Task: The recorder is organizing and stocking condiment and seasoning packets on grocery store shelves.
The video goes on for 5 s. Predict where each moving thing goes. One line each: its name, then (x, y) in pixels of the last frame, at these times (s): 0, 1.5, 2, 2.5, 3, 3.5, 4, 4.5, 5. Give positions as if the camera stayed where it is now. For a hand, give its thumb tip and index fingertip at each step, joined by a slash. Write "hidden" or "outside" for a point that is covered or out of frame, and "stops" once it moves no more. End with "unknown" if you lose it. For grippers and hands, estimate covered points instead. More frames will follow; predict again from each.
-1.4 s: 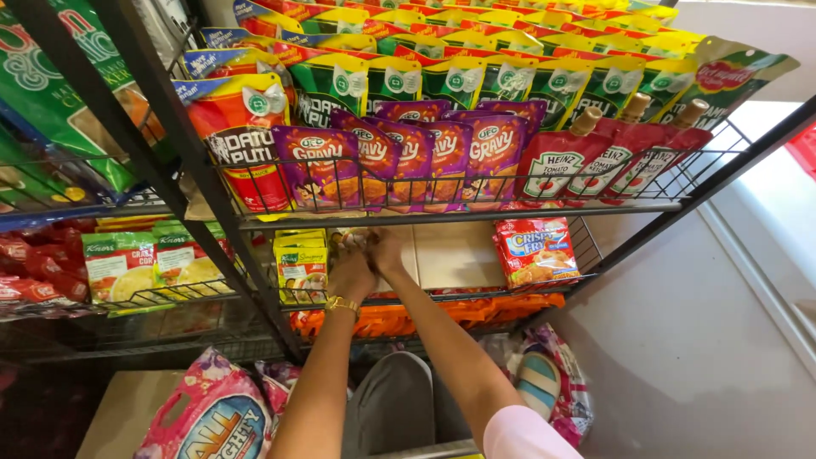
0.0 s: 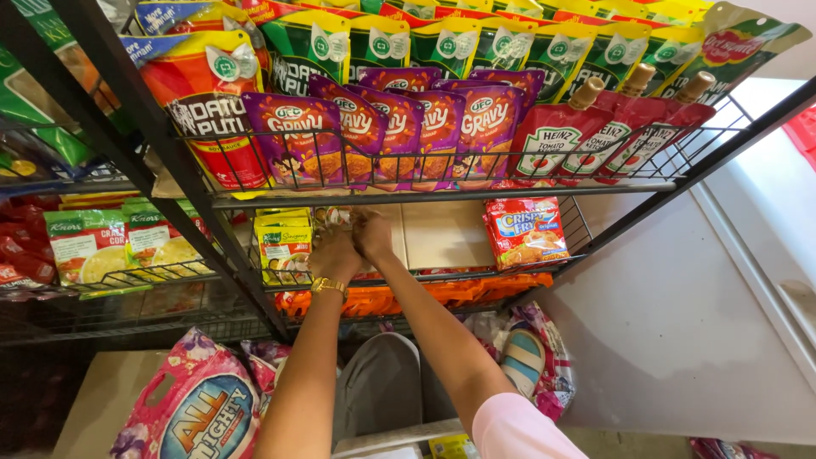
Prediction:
yellow Knorr seasoning packet: (334, 221) hidden hidden (324, 207) hidden hidden hidden hidden hidden
yellow Knorr seasoning packet: hidden (438, 391) (458, 384) (438, 338) (354, 215) (338, 215) (332, 221) (326, 226) (325, 228)
left hand: (355, 251)/(329, 224) (434, 393)/(442, 370) (427, 406)/(428, 393) (403, 355)/(402, 346) (358, 241)/(349, 231) (356, 258)/(342, 237) (357, 265)/(339, 244) (344, 265)/(336, 254) (341, 263)/(330, 255)
right hand: (358, 219)/(354, 208) (482, 429)/(450, 412) (487, 389)/(481, 380) (458, 343)/(454, 335) (378, 227)/(371, 219) (354, 209)/(354, 210) (356, 223)/(354, 211) (349, 230)/(349, 221) (363, 230)/(363, 223)

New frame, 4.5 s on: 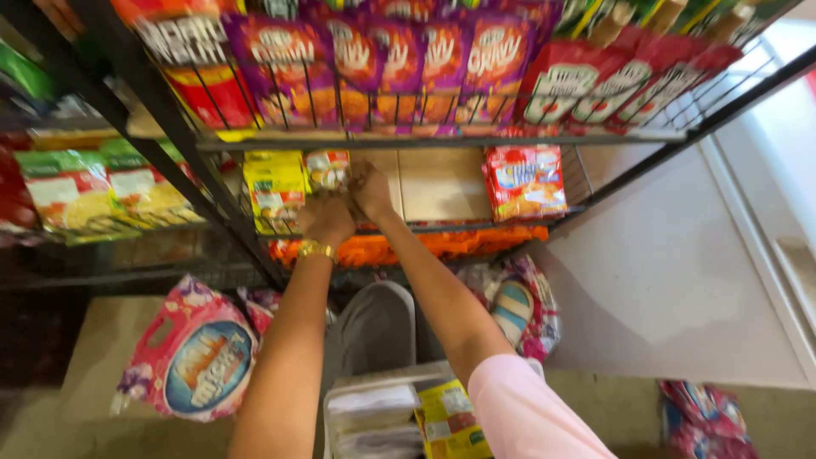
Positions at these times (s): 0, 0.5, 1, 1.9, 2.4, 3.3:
yellow Knorr seasoning packet: (453, 419) (453, 419) (453, 419) (449, 369) (455, 348) (462, 301)
right hand: (352, 179)/(352, 169) (367, 178)/(367, 170) (483, 335)/(466, 328) (477, 373)/(457, 359) (481, 350)/(477, 344) (472, 314)/(472, 308)

